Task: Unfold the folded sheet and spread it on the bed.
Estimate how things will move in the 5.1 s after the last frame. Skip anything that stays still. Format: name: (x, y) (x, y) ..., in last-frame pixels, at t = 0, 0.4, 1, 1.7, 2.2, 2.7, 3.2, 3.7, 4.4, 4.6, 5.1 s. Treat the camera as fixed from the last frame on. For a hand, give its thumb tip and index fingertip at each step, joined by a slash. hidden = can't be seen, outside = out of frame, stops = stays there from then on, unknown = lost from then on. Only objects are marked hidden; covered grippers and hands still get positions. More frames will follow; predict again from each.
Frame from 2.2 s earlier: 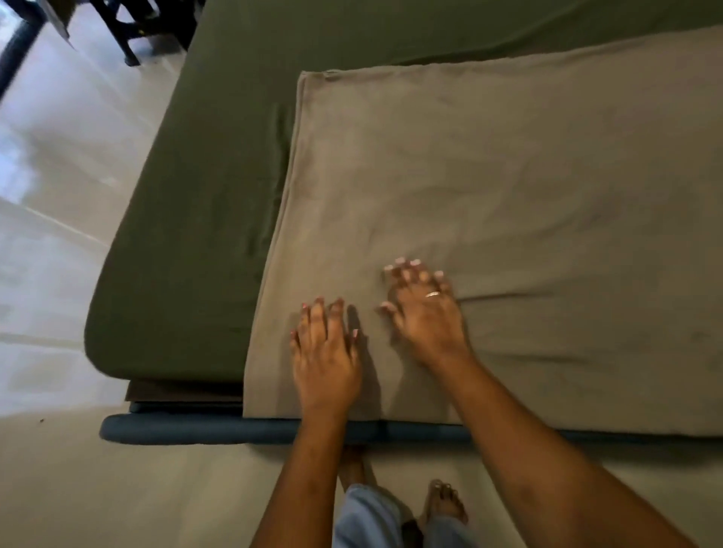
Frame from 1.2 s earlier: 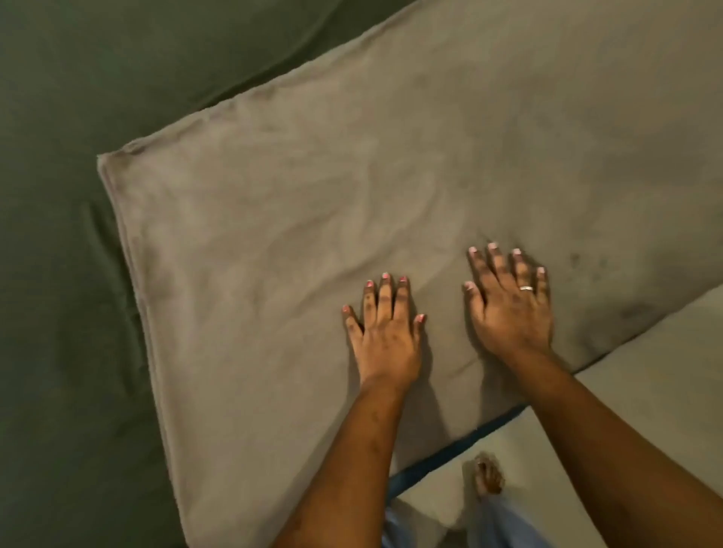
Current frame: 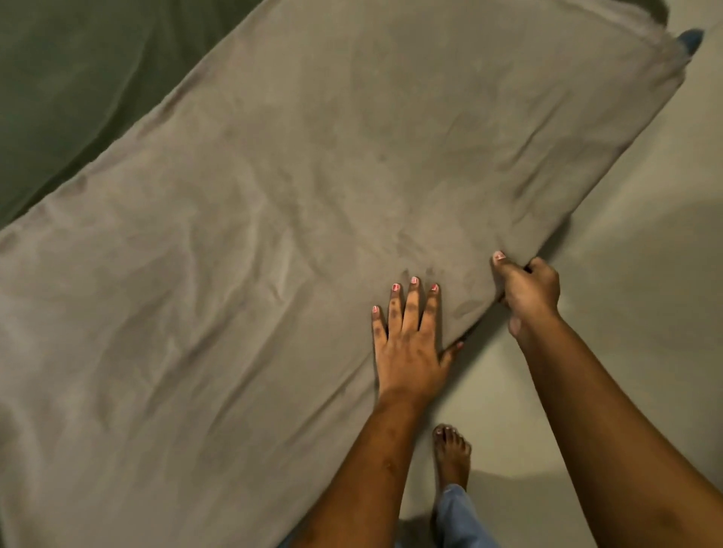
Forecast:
beige sheet: (311, 243) (297, 215) (306, 196) (307, 188) (354, 242) (354, 242) (354, 242) (354, 242) (354, 242) (354, 242) (196, 273)
left hand: (461, 339)/(430, 284) (466, 321)/(474, 285) (525, 252)/(529, 223) (570, 202)/(595, 145) (540, 152)/(549, 144) (300, 251)/(279, 225) (82, 383)/(55, 368) (9, 391)/outside (21, 282)/outside (24, 274)/outside outside
right hand: (494, 252)/(498, 262) (520, 213)/(520, 220) (582, 126)/(582, 139) (629, 119)/(633, 113) (587, 115)/(609, 86) (328, 218)/(343, 179) (109, 401)/(130, 356) (83, 328)/(82, 294) (43, 251)/(34, 226) (75, 209)/(76, 181) (24, 253)/(26, 216)

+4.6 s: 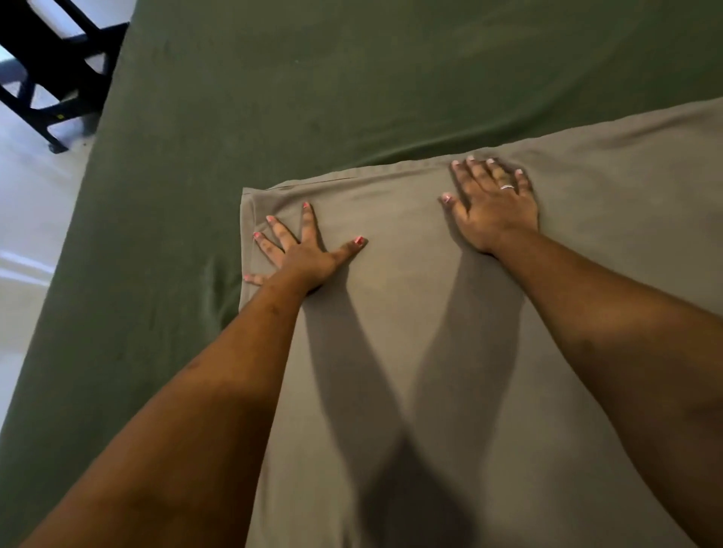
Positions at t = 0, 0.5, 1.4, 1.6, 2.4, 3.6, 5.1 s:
beige sheet: (542, 328) (500, 332) (545, 338) stops
left hand: (367, 238)/(308, 204) (238, 194)/(234, 190) (435, 206)/(403, 184) (435, 205)/(403, 184) outside outside (599, 282)/(594, 240)
right hand: (447, 193)/(459, 160) (375, 211)/(396, 172) (519, 192)/(518, 157) (657, 154)/(677, 120) outside outside (642, 265)/(662, 219)

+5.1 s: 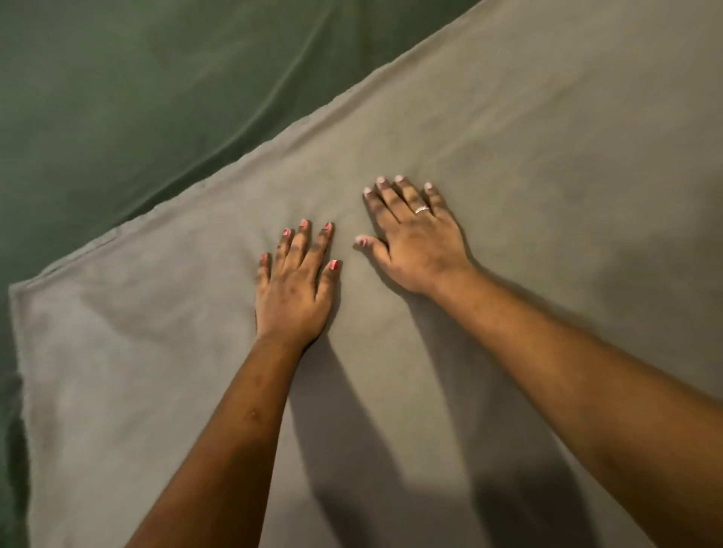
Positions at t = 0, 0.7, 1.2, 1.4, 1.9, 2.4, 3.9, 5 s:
left hand: (331, 261)/(324, 224) (146, 528)/(132, 472) (151, 520)/(125, 477) (151, 515)/(128, 471) outside outside outside outside
right hand: (356, 234)/(370, 185) (189, 472)/(198, 404) (189, 461)/(178, 406) (188, 459)/(177, 404) outside outside outside outside

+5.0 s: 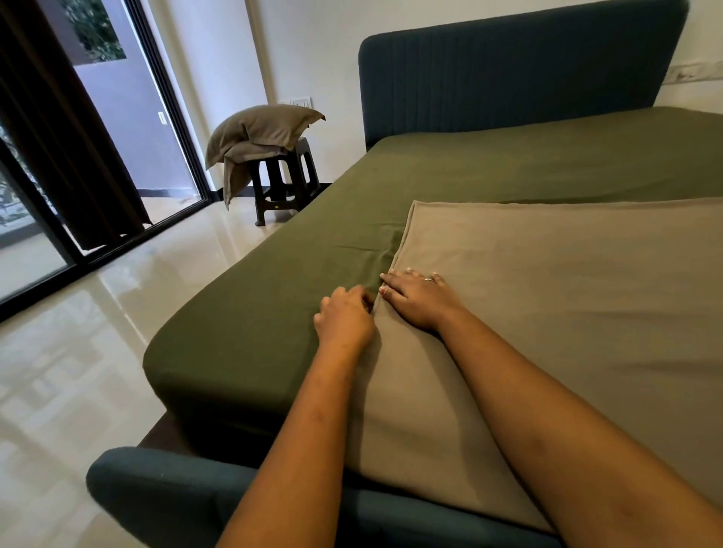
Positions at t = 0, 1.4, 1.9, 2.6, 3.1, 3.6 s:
beige sheet: (587, 311) (488, 379) stops
olive green fitted sheet: (508, 175) (347, 246) (340, 236) (298, 306) (324, 228) (301, 229)
left hand: (364, 302)/(363, 300) (124, 359)/(135, 381) (152, 346)/(166, 393) (136, 361)/(150, 380) (141, 380)/(151, 385) (160, 398)/(167, 396)
right hand: (382, 286)/(382, 271) (166, 395)/(180, 393) (145, 396)/(161, 396) (191, 397)/(202, 407) (173, 406)/(184, 407) (179, 394)/(193, 405)

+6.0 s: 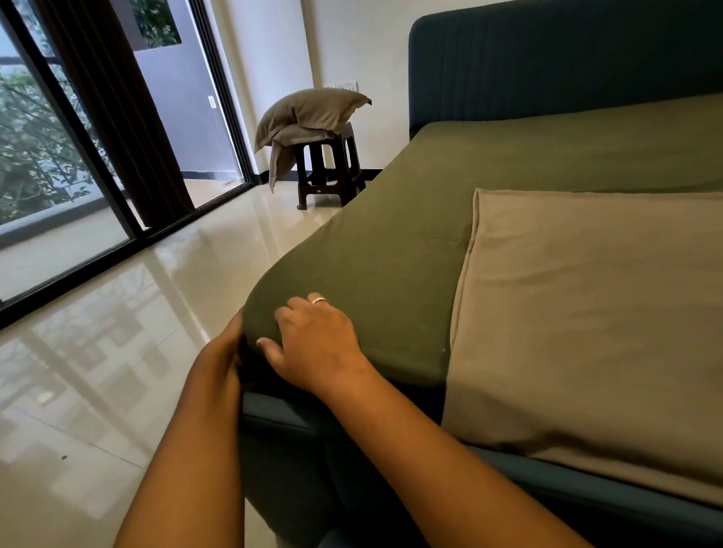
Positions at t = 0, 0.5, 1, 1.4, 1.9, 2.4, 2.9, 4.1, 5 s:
beige sheet: (610, 311) (610, 311) (610, 311) (610, 311) outside outside outside outside hidden
olive green fitted sheet: (554, 167) (609, 163) (645, 160) stops
right hand: (260, 333)/(283, 318) (262, 373)/(266, 314) (370, 324)/(362, 321) (472, 329)/(478, 296) (544, 319)/(548, 289) (505, 300)/(505, 271) (493, 301)/(489, 271) (540, 440)/(514, 346) (575, 382)/(540, 358)

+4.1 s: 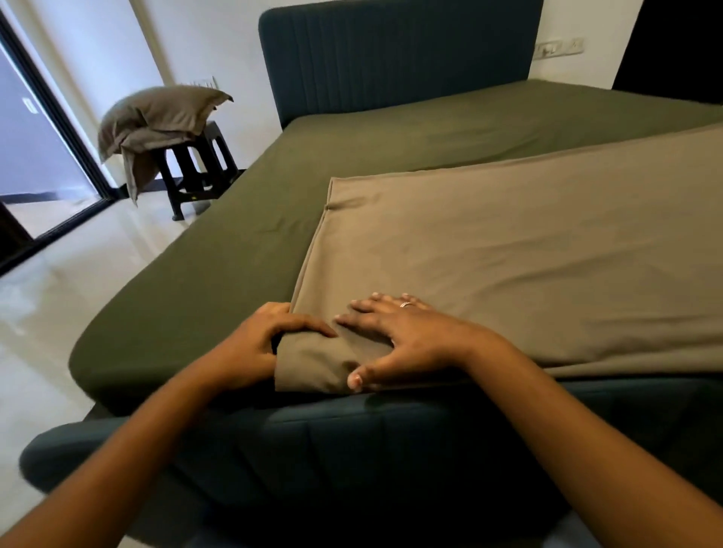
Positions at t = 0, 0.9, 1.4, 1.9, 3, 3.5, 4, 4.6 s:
beige sheet: (542, 254) (602, 235) (611, 229) (616, 227) (713, 265) (669, 247) (643, 235) (647, 242)
olive green fitted sheet: (441, 145) (441, 145) (430, 134) (431, 135) (444, 146) (440, 142) (434, 141) (447, 141)
left hand: (307, 358)/(335, 330) (411, 364)/(410, 337) unknown
right hand: (347, 379)/(333, 309) (362, 325)/(343, 313) (466, 383)/(445, 375) (553, 370)/(534, 372) (638, 377)/(625, 382) (635, 372)/(617, 365) outside outside

